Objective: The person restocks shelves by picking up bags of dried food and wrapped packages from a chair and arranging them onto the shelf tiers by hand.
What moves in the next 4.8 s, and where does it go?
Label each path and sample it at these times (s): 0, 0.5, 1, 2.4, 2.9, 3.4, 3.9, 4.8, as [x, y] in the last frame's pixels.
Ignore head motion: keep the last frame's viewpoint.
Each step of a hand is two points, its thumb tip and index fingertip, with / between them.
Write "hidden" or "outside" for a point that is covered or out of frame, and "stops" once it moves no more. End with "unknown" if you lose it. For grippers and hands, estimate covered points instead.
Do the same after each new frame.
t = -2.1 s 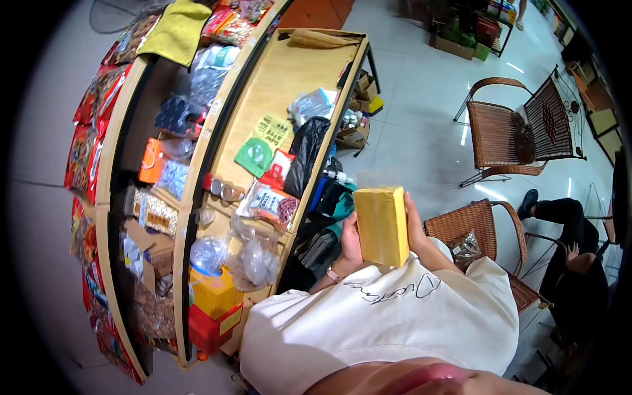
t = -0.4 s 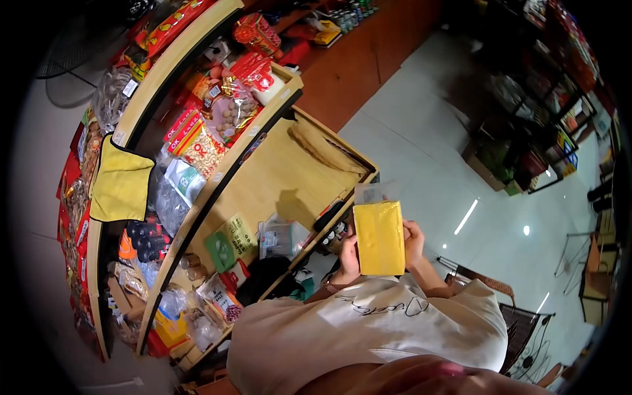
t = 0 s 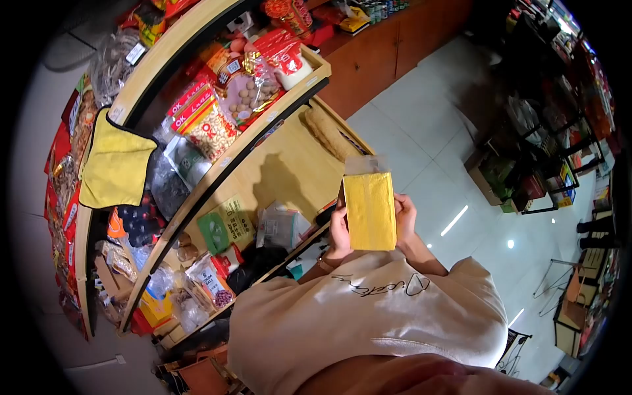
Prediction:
yellow vacuum-packed grain brick: [370, 210] [325, 196] [306, 202] [277, 37] [267, 14] [279, 19] [282, 27] [286, 34]
red and white sugar bags: [284, 57] [284, 57] [284, 57] [277, 48] [282, 73] stops
left hand: [343, 208]/[355, 192] [301, 200]/[308, 181] [281, 206]/[281, 184] [268, 64]/[260, 42] [252, 34]/[251, 18] [266, 29]/[268, 15] [264, 30]/[266, 22] [266, 42]/[263, 23]
right hand: [396, 196]/[380, 192] [348, 179]/[333, 169] [327, 178]/[315, 180] [292, 38]/[282, 33] [271, 48]/[272, 44] [290, 55]/[289, 45] stops

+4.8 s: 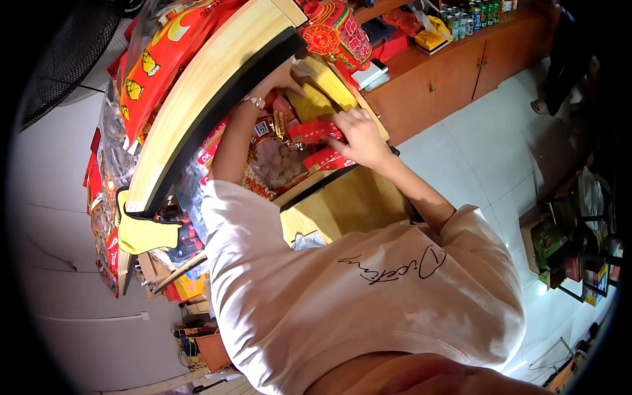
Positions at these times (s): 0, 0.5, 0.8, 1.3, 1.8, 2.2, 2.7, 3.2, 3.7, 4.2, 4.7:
yellow vacuum-packed grain brick: [331, 83] [347, 84] [343, 93] [329, 96] [330, 91] [330, 91] hidden hidden hidden hidden hidden
red and white sugar bags: [323, 145] [325, 146] [323, 147] [322, 148] [321, 147] [324, 139] [318, 127] [311, 116] [317, 119] stops
left hand: [305, 89]/[303, 55] [353, 96]/[337, 57] [344, 93]/[324, 71] [323, 85]/[300, 82] [313, 66]/[306, 76] [321, 72]/[310, 63] [342, 190]/[331, 164] [373, 254]/[374, 247] [381, 298]/[383, 295] [410, 307]/[409, 303] [414, 377]/[414, 373]
right hand: [330, 139]/[333, 121] [327, 138]/[328, 121] [328, 139]/[327, 122] [327, 140]/[327, 122] [327, 140]/[326, 123] [323, 129]/[323, 111] [314, 105]/[312, 88] [307, 137]/[300, 116] [363, 192]/[351, 178] [427, 258]/[423, 250] [386, 315]/[387, 308]

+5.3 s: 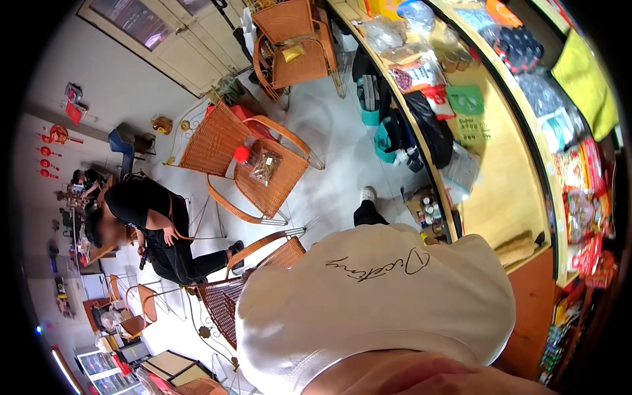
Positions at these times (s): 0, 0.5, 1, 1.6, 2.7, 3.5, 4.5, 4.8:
clear zip bag of yellow grain: [293, 52] [293, 52] [293, 52] [293, 52] [293, 51] [285, 46] outside outside
left hand: [332, 231]/[334, 232] [323, 158]/[326, 159] [306, 142]/[306, 146] [292, 98]/[294, 101] [270, 70]/[268, 74] [281, 42]/[282, 42] [284, 8]/[299, 7] outside
right hand: [428, 230]/[431, 233] [401, 153]/[403, 156] [390, 134]/[393, 139] [342, 79]/[343, 82] [302, 44]/[306, 44] [287, 43]/[289, 40] outside outside

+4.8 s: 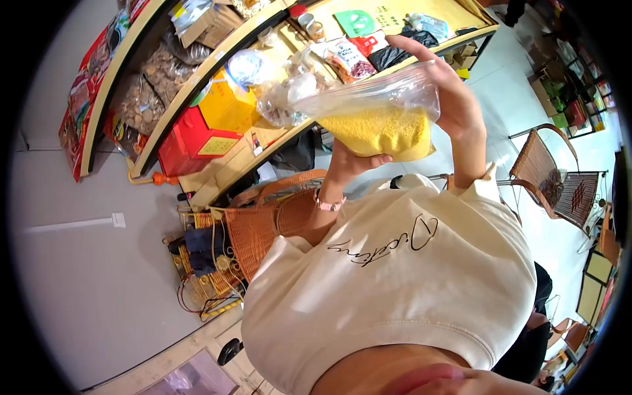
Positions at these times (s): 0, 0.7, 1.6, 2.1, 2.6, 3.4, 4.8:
clear zip bag of yellow grain: [375, 120] [448, 95] [464, 105] [474, 114] [473, 123] [460, 123] [470, 68]
left hand: [388, 158]/[375, 118] [463, 134]/[447, 103] [471, 142]/[460, 113] unknown
right hand: [424, 74]/[386, 45] [481, 95]/[468, 84] [499, 91]/[492, 85] [500, 101]/[493, 96] [499, 111]/[492, 105] [496, 107]/[488, 103] [497, 53]/[498, 45]

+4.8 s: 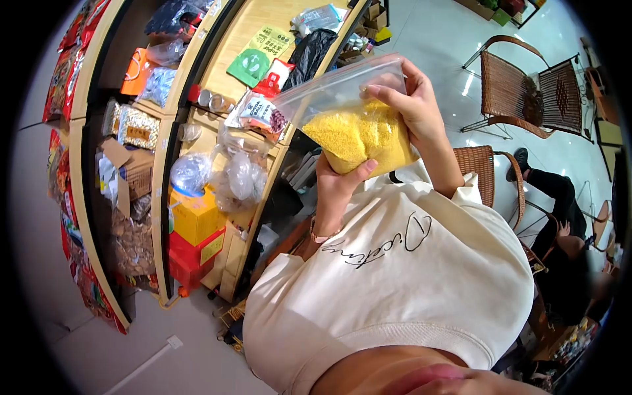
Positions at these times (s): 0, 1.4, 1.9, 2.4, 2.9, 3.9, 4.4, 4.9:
clear zip bag of yellow grain: [354, 124] outside outside outside outside hidden hidden outside
left hand: [375, 161]/[356, 133] [408, 3]/outside outside outside unknown
right hand: [374, 89]/[374, 63] outside outside outside outside unknown

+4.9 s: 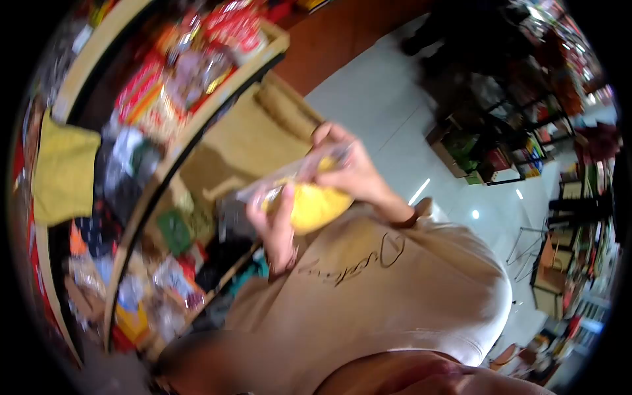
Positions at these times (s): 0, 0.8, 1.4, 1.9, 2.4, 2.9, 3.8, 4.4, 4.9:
clear zip bag of yellow grain: [309, 197] [325, 202] [318, 206] [321, 205] [319, 206] [322, 206] [323, 212] [324, 207] [322, 193]
left hand: [286, 190]/[268, 182] [309, 190]/[308, 184] [302, 196]/[301, 189] unknown
right hand: [314, 179]/[317, 148] [329, 183]/[328, 149] [323, 187]/[320, 151] [325, 187]/[329, 151] [324, 187]/[334, 157] [325, 190]/[330, 168] [325, 193]/[327, 161] [351, 203]/[336, 165] [334, 204]/[331, 177]

